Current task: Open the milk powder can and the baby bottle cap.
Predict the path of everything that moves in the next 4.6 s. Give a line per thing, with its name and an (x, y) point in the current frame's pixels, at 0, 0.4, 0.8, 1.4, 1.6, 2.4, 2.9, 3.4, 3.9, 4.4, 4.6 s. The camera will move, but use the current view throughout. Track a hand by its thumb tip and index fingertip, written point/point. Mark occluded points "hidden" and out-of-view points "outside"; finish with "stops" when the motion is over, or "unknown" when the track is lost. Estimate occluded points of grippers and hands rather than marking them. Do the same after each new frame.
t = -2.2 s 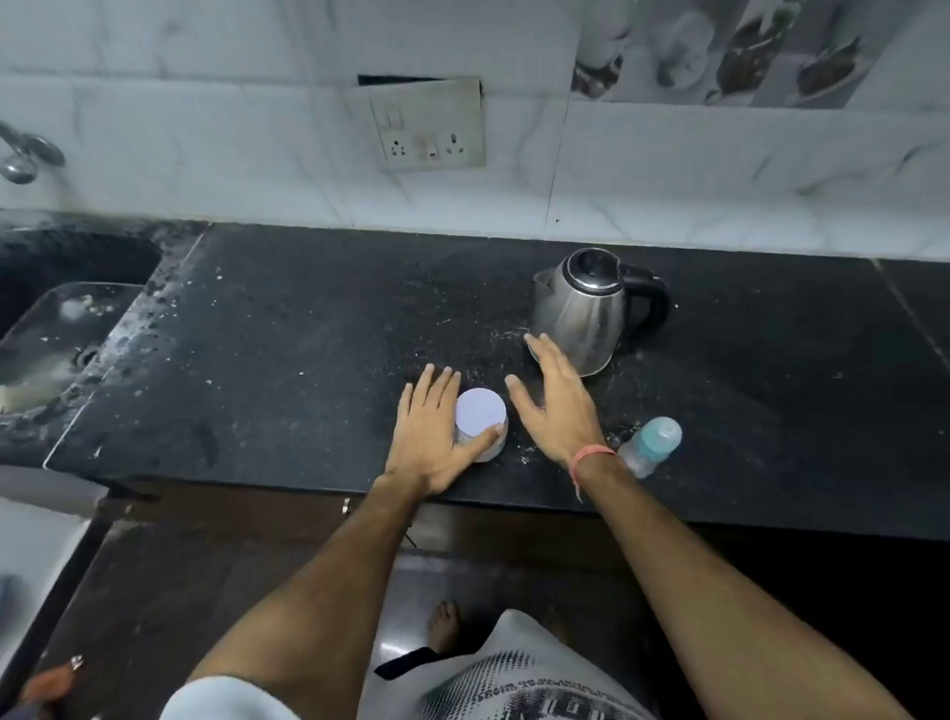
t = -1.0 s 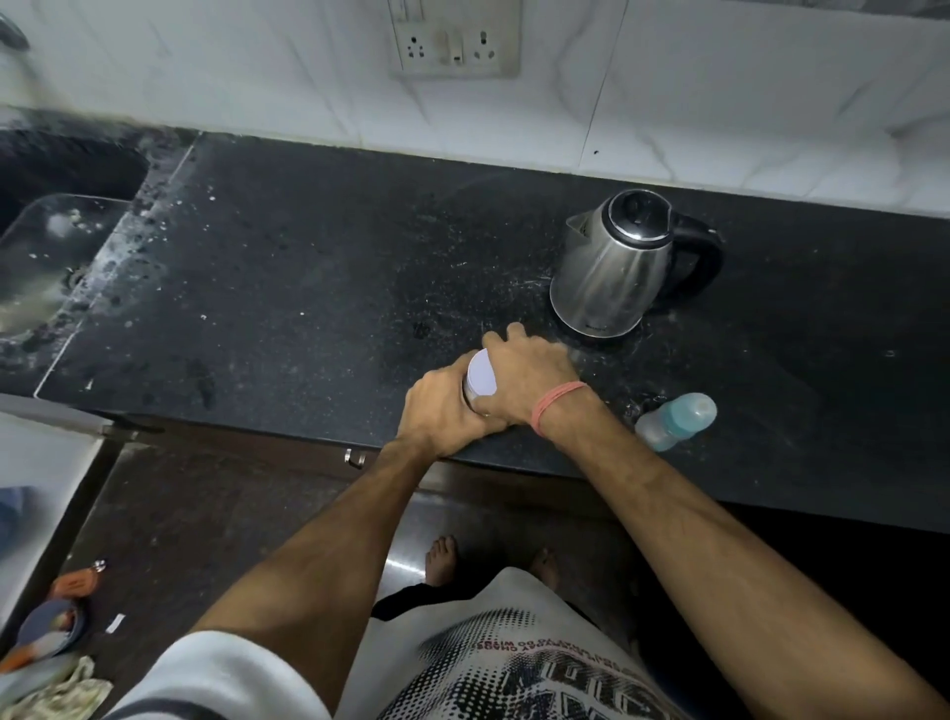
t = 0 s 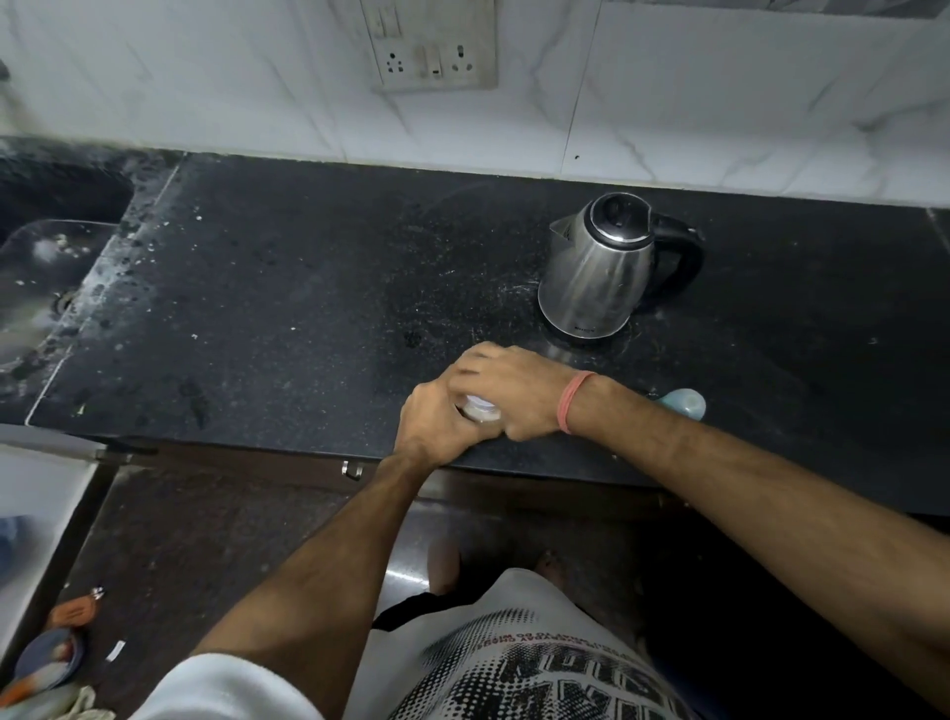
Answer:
lavender round can lid: (479, 401) (474, 399) (516, 327) (564, 414) (566, 412) (575, 410) stops
small milk powder can: (481, 413) (477, 411) (487, 390) (502, 389) stops
clear dome bottle cap: (686, 404) (686, 404) (686, 404) (686, 404) (686, 404) (684, 406) (683, 408) (734, 388) (718, 433) hidden hidden
left hand: (509, 422)/(478, 383) (508, 424)/(476, 384) (518, 423)/(481, 365) (544, 427)/(473, 321) (556, 427)/(495, 315) (667, 433)/(656, 378) (684, 423)/(674, 399) (692, 430)/(672, 389) (680, 431)/(665, 391) (660, 426)/(664, 393) (659, 422)/(664, 400)
right hand: (490, 419)/(453, 392) (485, 400)/(445, 365) (535, 378)/(503, 336) (549, 433)/(577, 422) (553, 433)/(576, 422) (666, 422)/(690, 381) (676, 419)/(680, 381) (745, 416)/(737, 360) (728, 465)/(714, 414) (657, 417)/(679, 378) (656, 412)/(677, 378)

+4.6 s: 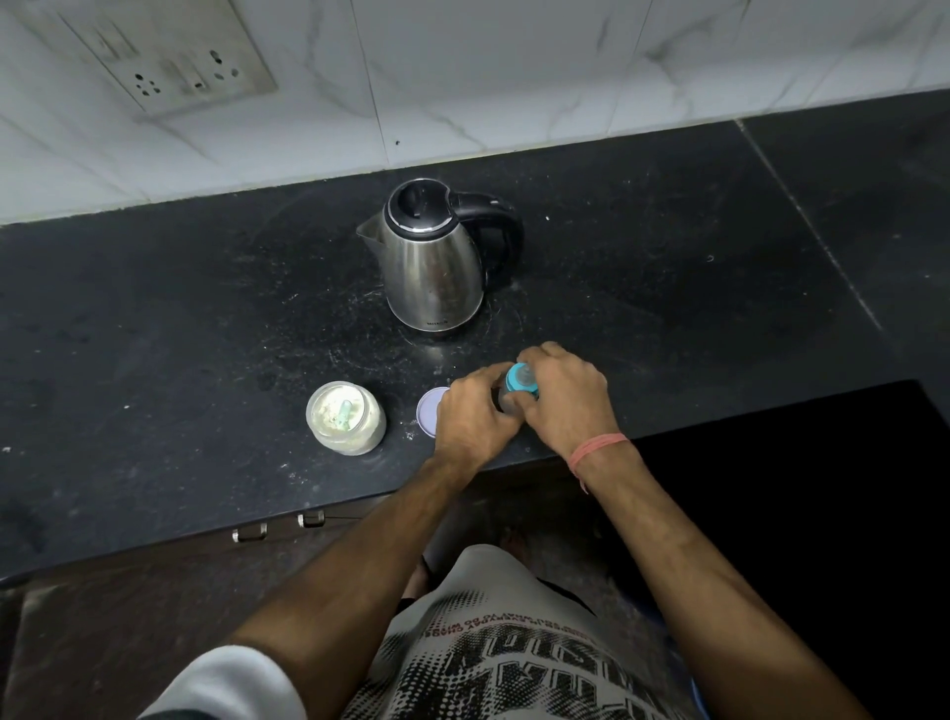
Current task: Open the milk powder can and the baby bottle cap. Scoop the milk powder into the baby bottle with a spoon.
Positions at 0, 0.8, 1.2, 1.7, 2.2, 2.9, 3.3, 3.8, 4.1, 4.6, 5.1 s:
small milk powder can: (346, 417) (346, 417) (346, 417) (346, 417) (346, 417) (346, 417) (328, 418) stops
teal bottle ring with nipple: (522, 379) (522, 378) (540, 366) (569, 406) (558, 421) stops
left hand: (519, 399)/(523, 374) (527, 400)/(523, 371) (537, 405)/(522, 368) (539, 409)/(520, 368) (536, 414)/(514, 363) (394, 401)/(348, 362) (372, 423)/(323, 384) (368, 425)/(324, 383) stops
right hand: (508, 393)/(522, 353) (512, 402)/(516, 351) (541, 393)/(527, 347) (572, 428)/(563, 385) (560, 436)/(553, 391) (429, 373)/(410, 348) (334, 403)/(333, 384) (339, 406)/(345, 404) (353, 411)/(357, 410) (347, 411)/(347, 406) (338, 422)/(335, 417)

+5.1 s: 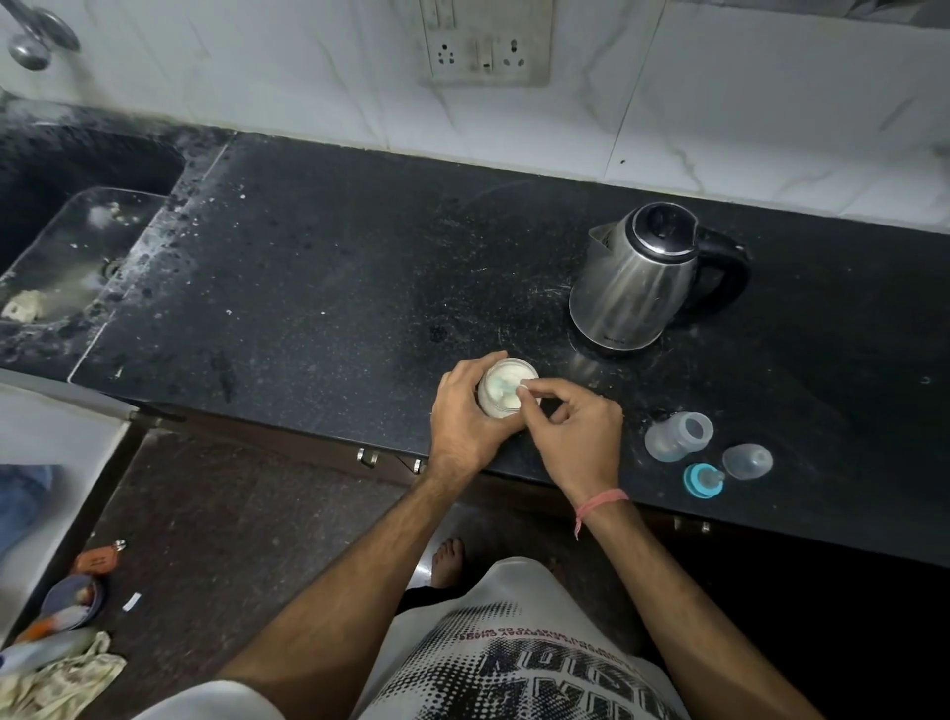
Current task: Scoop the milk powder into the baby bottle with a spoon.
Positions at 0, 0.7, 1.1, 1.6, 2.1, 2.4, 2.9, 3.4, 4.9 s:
pale green measuring spoon: (509, 389) (522, 384) (512, 385) (516, 387) (530, 380) (533, 380) (523, 383) (514, 390) (746, 438)
left hand: (535, 405)/(505, 356) (543, 412)/(503, 358) (532, 405)/(504, 358) (532, 405)/(504, 359) (543, 416)/(505, 360) (542, 417)/(504, 359) (542, 413)/(505, 361) (537, 407)/(505, 359) (702, 468)/(688, 407)
right hand: (521, 396)/(520, 390) (546, 384)/(546, 380) (524, 390)/(525, 382) (515, 385)/(517, 385) (555, 382)/(556, 378) (559, 395)/(557, 390) (539, 382)/(537, 380) (518, 393)/(520, 389) (781, 465)/(780, 461)

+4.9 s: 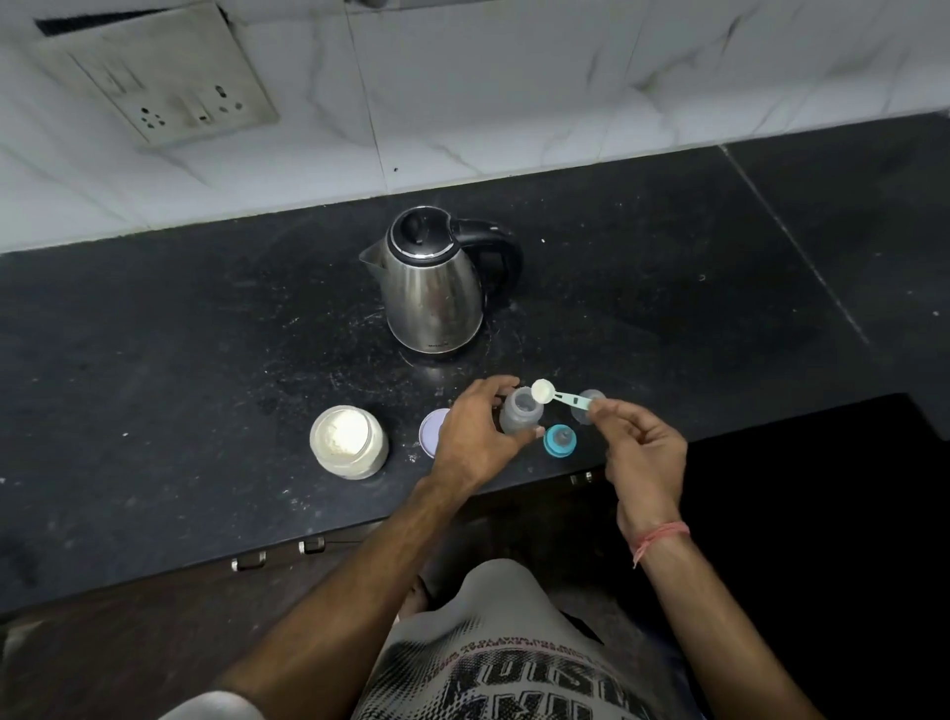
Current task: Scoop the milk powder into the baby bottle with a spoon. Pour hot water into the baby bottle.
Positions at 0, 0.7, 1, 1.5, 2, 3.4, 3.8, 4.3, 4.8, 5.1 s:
clear baby bottle: (521, 410) (521, 409) (521, 410) (521, 409) (515, 416) (515, 416) (515, 416) (518, 403) (440, 354) (429, 354)
pale green measuring spoon: (563, 396) (539, 410) (538, 409) (540, 404) (523, 367) (345, 440) stops
left hand: (546, 434)/(518, 383) (540, 432)/(522, 394) (539, 432)/(523, 393) (537, 434)/(521, 394) (480, 418)/(443, 356) (368, 452)/(312, 399) (472, 432)/(447, 372) (548, 418)/(528, 375) (477, 361)/(436, 337) (462, 363)/(426, 332)
right hand: (597, 408)/(597, 403) (575, 431)/(566, 414) (574, 429)/(564, 414) (570, 421)/(569, 407) (562, 383)/(555, 378) (350, 435)/(345, 393) (482, 363)/(488, 353) (527, 333)/(530, 322) (479, 219)/(478, 242) (479, 194)/(502, 250)

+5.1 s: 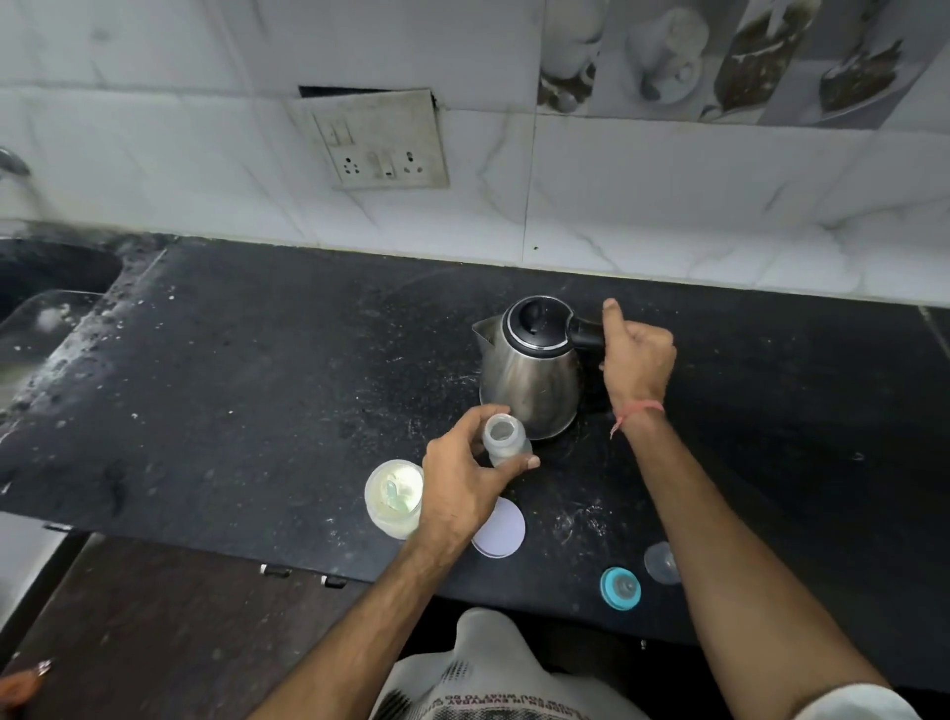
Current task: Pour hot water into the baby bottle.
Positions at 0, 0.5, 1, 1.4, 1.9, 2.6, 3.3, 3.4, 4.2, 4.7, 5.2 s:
clear baby bottle: (506, 441) (523, 446) (537, 442) (540, 446) (539, 444) (543, 444) (541, 443) stops
steel electric kettle: (533, 367) (616, 400) (682, 431) (666, 432) (659, 430) (651, 429) stops
left hand: (536, 463)/(510, 420) (549, 473)/(528, 433) (566, 467)/(544, 432) (565, 471)/(544, 435) (565, 470)/(545, 434) (568, 472)/(544, 433) (568, 472)/(545, 432) (567, 472)/(545, 432) (565, 470)/(545, 431) stops
right hand: (609, 300)/(615, 361) (709, 329)/(705, 383) (776, 342)/(785, 402) (747, 340)/(756, 396) (729, 337)/(745, 392) (708, 331)/(727, 386) (703, 329)/(721, 380) (705, 328)/(721, 380) (702, 327)/(712, 376) (698, 327)/(709, 375) (695, 326)/(704, 376)

